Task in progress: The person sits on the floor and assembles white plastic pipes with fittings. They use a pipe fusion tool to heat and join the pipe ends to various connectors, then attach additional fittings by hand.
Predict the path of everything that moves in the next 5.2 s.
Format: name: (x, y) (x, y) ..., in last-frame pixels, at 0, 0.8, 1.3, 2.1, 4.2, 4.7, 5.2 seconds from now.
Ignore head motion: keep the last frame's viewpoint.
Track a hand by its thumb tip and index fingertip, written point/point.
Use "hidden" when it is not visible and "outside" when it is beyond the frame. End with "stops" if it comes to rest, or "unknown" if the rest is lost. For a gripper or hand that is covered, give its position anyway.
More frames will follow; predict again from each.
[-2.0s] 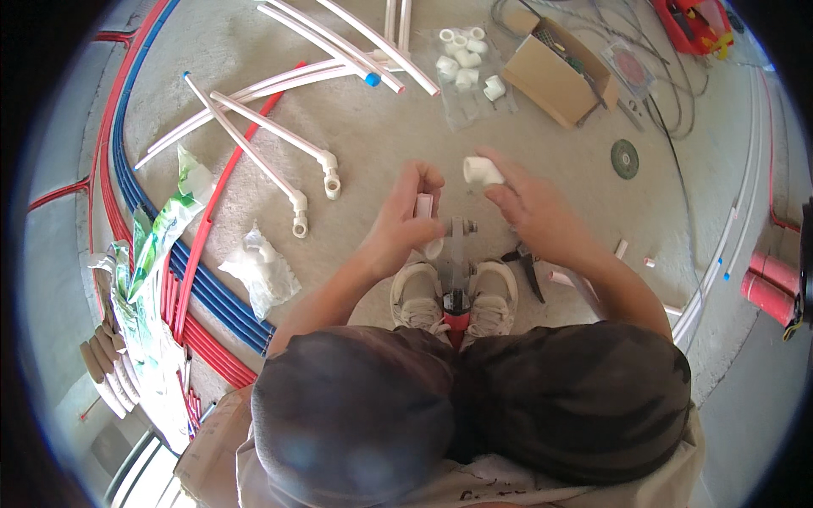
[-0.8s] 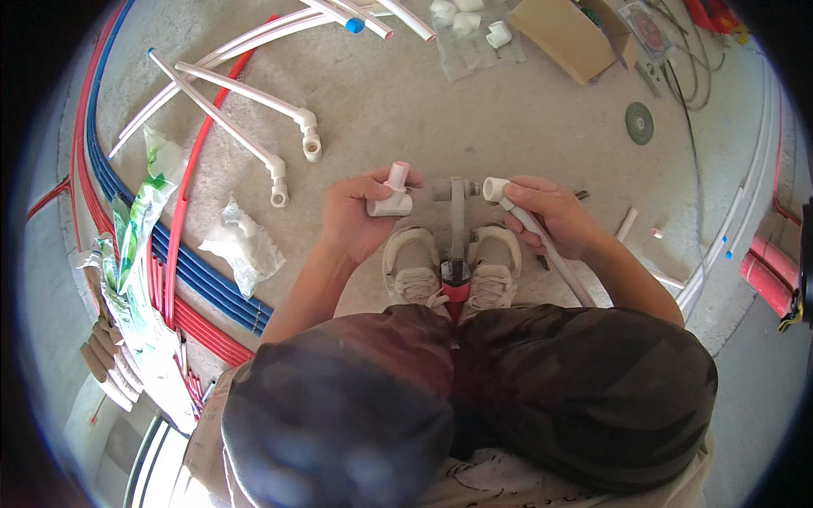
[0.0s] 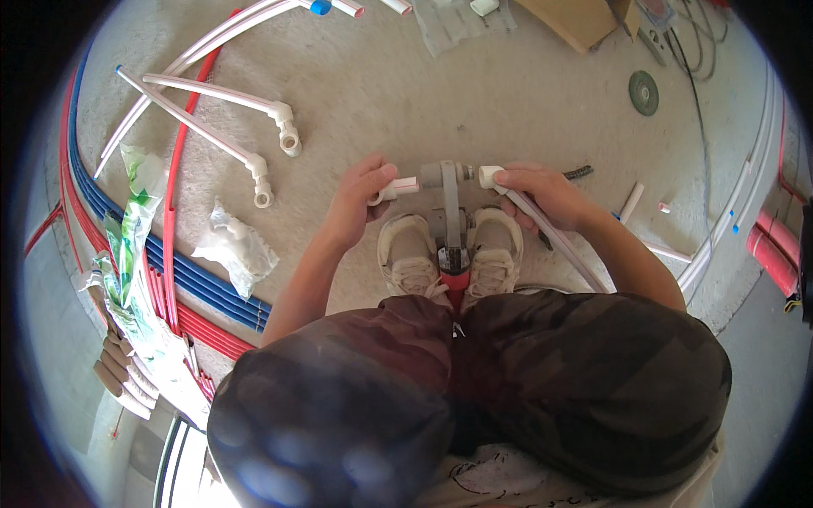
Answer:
white tee fitting with short pipe stub: (391, 190) (403, 193) (407, 193) (412, 194) (423, 161) (423, 162) (418, 170)
white pipe with elbow fitting: (572, 258) (568, 239) (555, 238) (548, 236) (536, 215) (540, 218) (551, 232)
left hand: (390, 180)/(388, 186) (391, 181)/(397, 191) (395, 184)/(397, 193) (401, 185)/(404, 192) (414, 149)/(414, 157) (412, 153)/(416, 155) (410, 163)/(407, 164)
right hand: (500, 173)/(499, 195) (486, 182)/(499, 199) (485, 185)/(497, 204) (476, 188)/(487, 206) (470, 174)/(481, 176) (468, 175)/(480, 180) (472, 180)/(479, 182)

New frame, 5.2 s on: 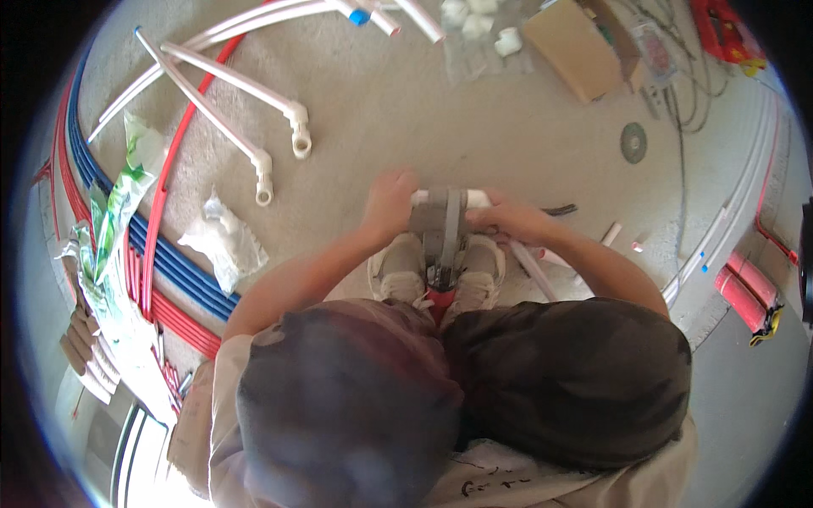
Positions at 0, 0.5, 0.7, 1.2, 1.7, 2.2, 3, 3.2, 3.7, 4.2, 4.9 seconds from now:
white tee fitting with short pipe stub: (417, 198) (419, 204) (420, 205) (419, 205) (338, 218) (389, 196) (445, 206) (446, 228) (453, 239) (463, 230) (472, 233)
white pipe with elbow fitting: (533, 271) (533, 270) (534, 269) (527, 261) (535, 270) (546, 277) (569, 291) (572, 306) (578, 313) (500, 223) (501, 225)
left hand: (411, 191)/(407, 191) (411, 187)/(407, 197) (410, 191)/(410, 200) (415, 190)/(406, 205) (337, 195)/(337, 205) (375, 203)/(381, 193) (424, 188)/(432, 200) (427, 201)/(440, 214) (441, 216)/(451, 223) (444, 209)/(452, 223) (457, 215)/(458, 229)
right hand: (468, 216)/(474, 218) (469, 217)/(477, 224) (469, 217)/(478, 224) (478, 200)/(478, 222) (481, 204)/(484, 226) (492, 209)/(485, 222) (527, 200)/(504, 219) (519, 212)/(500, 237) (512, 226)/(507, 258) (501, 227)/(497, 242) (498, 232)/(497, 242)

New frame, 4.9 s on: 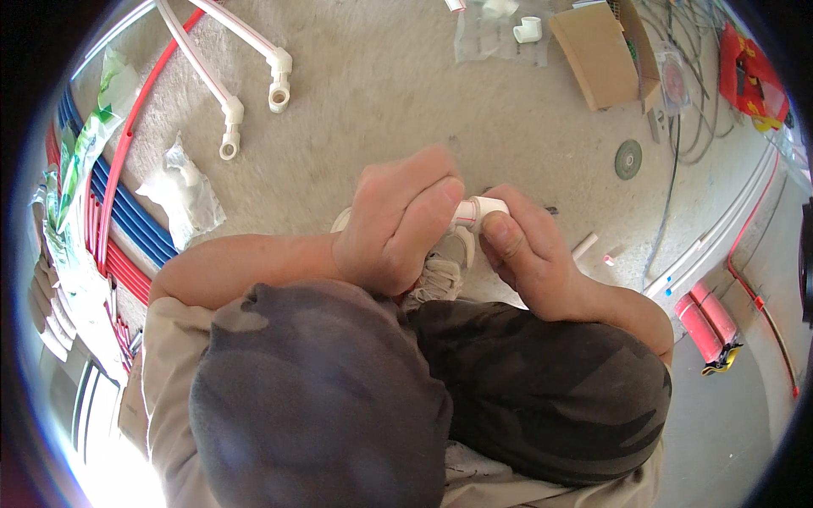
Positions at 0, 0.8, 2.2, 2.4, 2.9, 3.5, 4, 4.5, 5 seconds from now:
white tee fitting with short pipe stub: (461, 212) (464, 207) (558, 298) (560, 292) (553, 283) (540, 231) (597, 148) (597, 199) (615, 180)
white pipe with elbow fitting: (490, 210) (490, 203) (741, 149) (731, 131) (728, 115) (704, 61) (740, 68) (706, 48) (631, 90)
left hand: (448, 189)/(445, 205) (445, 179)/(444, 183) (543, 350)/(568, 251) (547, 348)/(571, 248) (546, 335)/(566, 238) (568, 193)/(562, 160) (550, 322)/(570, 295) (590, 232)/(624, 194) (617, 225)/(645, 191)
right hand: (488, 216)/(481, 227) (490, 210)/(484, 220) (664, 153)/(644, 193) (650, 143)/(640, 185) (645, 118)/(635, 166) (610, 66)/(596, 103) (681, 33)/(675, 79) (640, 42)/(636, 96) (621, 42)/(622, 78)

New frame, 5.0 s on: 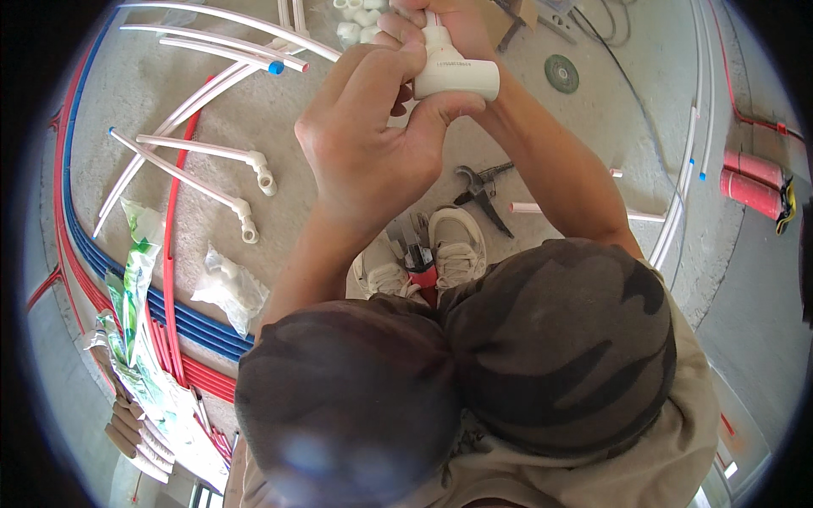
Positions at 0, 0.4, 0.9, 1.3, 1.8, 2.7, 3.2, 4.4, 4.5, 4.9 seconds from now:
white tee fitting with short pipe stub: (455, 75) (457, 74) (459, 91) (462, 185) (447, 212) (414, 213) (429, 192) (443, 211) (442, 213) (450, 204)
white pipe with elbow fitting: (432, 18) (430, 19) (436, 32) outside outside outside outside outside outside outside
left hand: (462, 95)/(429, 57) (459, 95)/(426, 57) (457, 116)/(423, 74) (464, 204)/(427, 169) (457, 236)/(411, 197) (401, 205)/(389, 174) (401, 192)/(402, 175) (454, 200)/(428, 185) (450, 199)/(421, 186) (475, 237)/(462, 202)
right hand: (396, 1)/(416, 18) outside/(419, 18) (392, 1)/(426, 24) (380, 12)/(430, 46) (375, 43)/(416, 68) (337, 97)/(375, 91) (377, 95)/(407, 96) (409, 99)/(442, 108) (398, 99)/(434, 110) (426, 103)/(464, 124)

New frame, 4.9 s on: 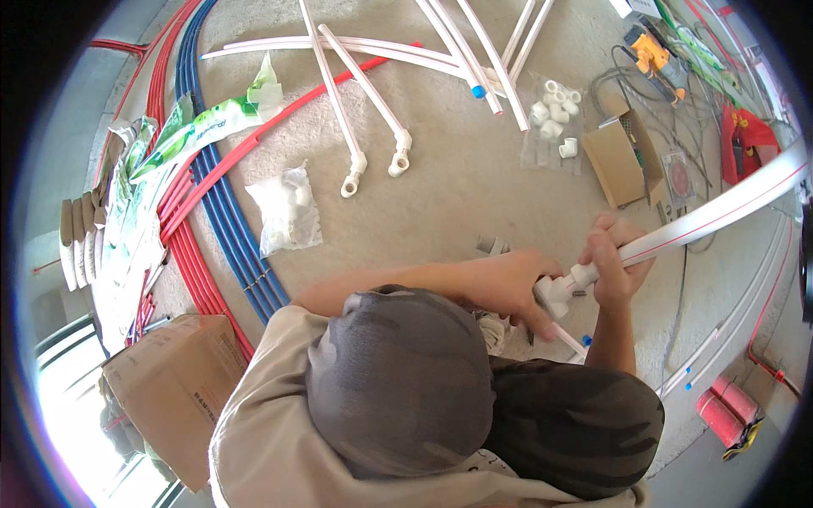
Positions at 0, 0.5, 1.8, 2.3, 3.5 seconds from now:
white tee fitting with short pipe stub: (553, 296) (527, 290) (383, 198) (378, 193) (383, 188)
white pipe with elbow fitting: (711, 216) (633, 179) (365, 63) (359, 74) (330, 87)
long white pipe: (493, 57) (493, 57) (493, 57) (493, 57) (478, 19)
left hand: (548, 327)/(549, 298) (533, 323)/(523, 311) (394, 189)/(388, 196) (386, 171)/(390, 192) (382, 174)/(384, 185)
right hand: (595, 230)/(603, 257) (550, 241)/(558, 259) (531, 186)/(533, 183) (528, 134)/(536, 124) (530, 135)/(532, 143)

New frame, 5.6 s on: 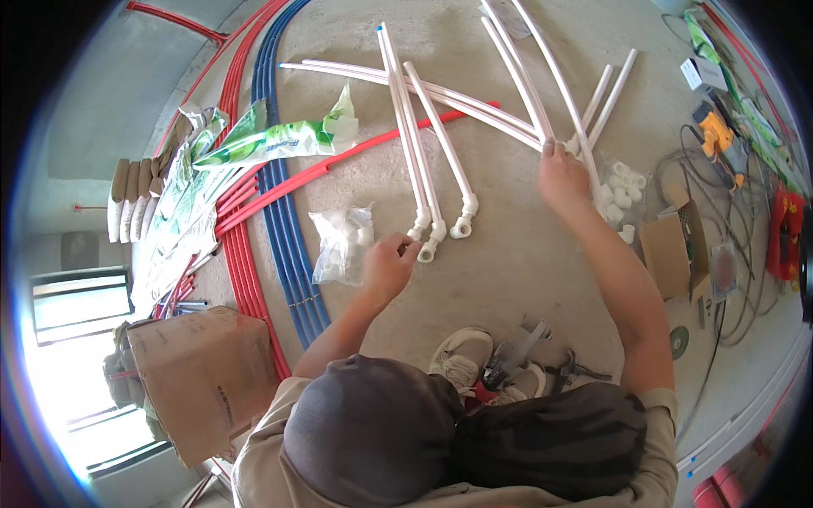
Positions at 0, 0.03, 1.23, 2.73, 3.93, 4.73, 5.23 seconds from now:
white tee fitting with short pipe stub: (428, 250) (428, 250) (428, 250) (428, 250) (428, 250) (425, 239) (486, 236)
straight white pipe with red stripe: (518, 79) (518, 80) (558, 247) (517, 253) (610, 343) (609, 348) (612, 356)
left hand: (416, 244)/(407, 247) (417, 245)/(408, 247) (508, 261)/(508, 242) (504, 263)/(490, 256) (414, 222)/(411, 233) (429, 251)/(419, 238) (454, 232)/(447, 231)
right hand: (551, 161)/(550, 144) (549, 161)/(549, 148) (675, 295)/(672, 283) (568, 304)/(575, 286) (585, 325)/(592, 308) (587, 331)/(592, 319) (590, 334)/(594, 330)

